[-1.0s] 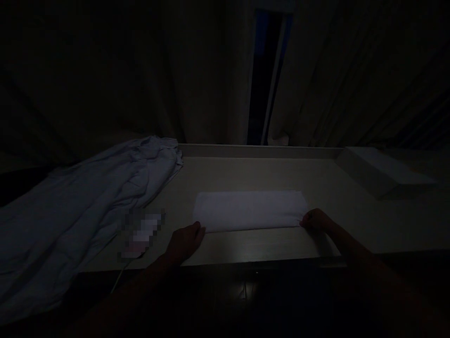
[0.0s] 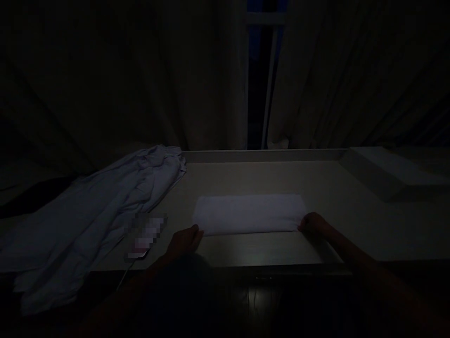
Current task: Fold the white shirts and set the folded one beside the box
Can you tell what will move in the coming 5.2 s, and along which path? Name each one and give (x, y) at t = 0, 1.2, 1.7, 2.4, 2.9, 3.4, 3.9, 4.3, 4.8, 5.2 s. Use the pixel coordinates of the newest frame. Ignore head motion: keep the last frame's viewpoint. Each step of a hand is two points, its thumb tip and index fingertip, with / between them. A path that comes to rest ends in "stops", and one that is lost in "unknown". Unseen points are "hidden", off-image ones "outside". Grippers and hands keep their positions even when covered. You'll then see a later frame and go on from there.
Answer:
left hand: (202, 231)/(199, 236) (201, 235)/(195, 243) (196, 226)/(193, 230) (195, 219)/(195, 224) (196, 224)/(193, 222) (194, 221)/(193, 225) stops

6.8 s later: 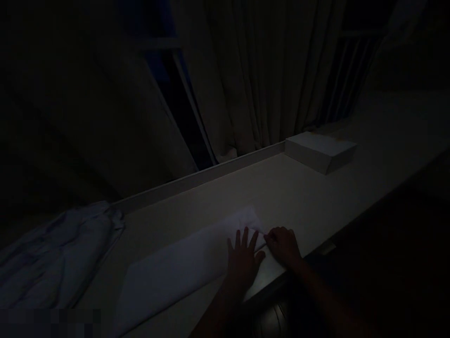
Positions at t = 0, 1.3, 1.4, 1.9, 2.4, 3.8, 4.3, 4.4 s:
folded white shirt: (195, 262) (206, 251) (207, 252) (202, 259) (201, 255) (206, 251) stops
left hand: (263, 252)/(258, 233) (249, 212)/(247, 209) (254, 218)/(253, 213) (260, 233)/(254, 218) (256, 223)/(249, 210) (248, 209)/(245, 212) (256, 216)/(255, 212) (260, 228)/(260, 220)
right hand: (268, 236)/(270, 240) (265, 235)/(265, 228) (266, 235)/(265, 228) (266, 235)/(264, 233) (265, 235)/(262, 233) (268, 238)/(267, 223) stops

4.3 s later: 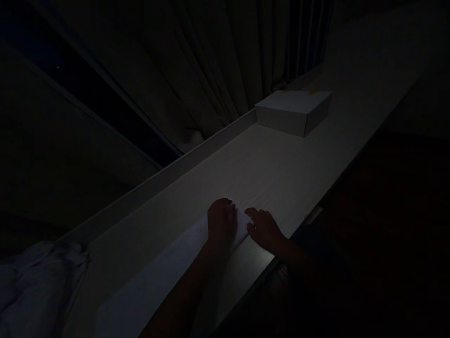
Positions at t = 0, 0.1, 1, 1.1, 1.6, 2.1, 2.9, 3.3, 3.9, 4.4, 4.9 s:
folded white shirt: (179, 266) (179, 266) (177, 279) (177, 278) (179, 276) (179, 276) (192, 266) (203, 260) (207, 261) (209, 261) (203, 266)
left hand: (232, 208)/(231, 202) (239, 219)/(239, 209) (239, 214)/(229, 199) (239, 214)/(229, 199) (238, 215)/(228, 199) (215, 234)/(214, 220) (186, 248)/(181, 248) (192, 240)/(194, 238) (188, 247)/(189, 241) (167, 299)/(152, 285) (157, 305)/(135, 300)
right hand: (251, 224)/(246, 213) (250, 224)/(245, 213) (249, 223)/(245, 217) (247, 222)/(242, 213) (233, 205)/(230, 197) (227, 218)/(228, 211) (238, 215)/(241, 212) (246, 205)/(248, 206) unknown

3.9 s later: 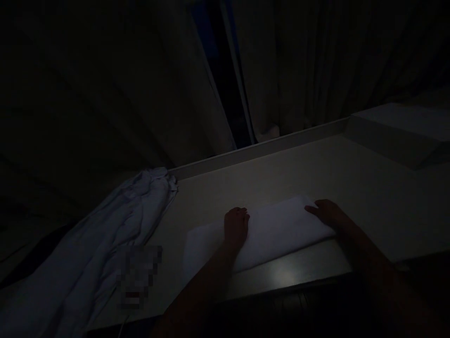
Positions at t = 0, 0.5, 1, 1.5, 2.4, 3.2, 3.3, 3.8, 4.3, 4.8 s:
left hand: (247, 216)/(247, 213) (220, 244)/(212, 228) (212, 244)/(199, 231) (212, 244)/(199, 231) (205, 239)/(191, 227) (196, 234)/(191, 228) (198, 233)/(192, 227) (196, 230)/(193, 224) (196, 224)/(195, 223) (196, 223)/(194, 224)

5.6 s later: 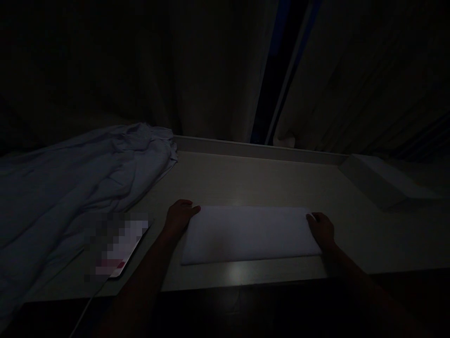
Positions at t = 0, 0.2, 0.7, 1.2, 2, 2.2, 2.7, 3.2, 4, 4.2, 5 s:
folded white shirt: (252, 233) (253, 232) (254, 232) (257, 232) (257, 230) (254, 231) (254, 231) (255, 231) (233, 238) (233, 237) (238, 236)
left hand: (201, 207)/(194, 206) (202, 206)/(196, 205) (200, 204)/(198, 203) (191, 201)/(194, 202) (200, 214)/(199, 214) (238, 231)/(237, 220) (244, 236)/(240, 215) (206, 207)/(201, 200) (259, 250)/(257, 227) (256, 249)/(254, 225) (255, 245)/(251, 220)
right hand: (309, 214)/(312, 215) (309, 215)/(312, 215) (308, 214)/(312, 213) (199, 232)/(198, 217) (232, 231)/(231, 215) (281, 233)/(281, 220) (306, 231)/(308, 218) (306, 234)/(305, 223) (290, 226)/(294, 214) (295, 222)/(302, 214) (304, 228)/(304, 232)

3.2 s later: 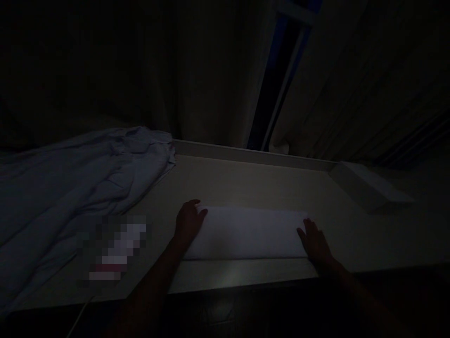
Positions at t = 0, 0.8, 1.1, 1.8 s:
folded white shirt: (253, 233) (232, 241) (232, 239) (238, 238)
left hand: (206, 210)/(201, 203) (257, 252)/(255, 229) (254, 251)/(252, 228) (253, 247)/(249, 223)
right hand: (300, 236)/(299, 226) (285, 229)/(289, 217) (290, 225)/(296, 217) (299, 229)/(299, 234)

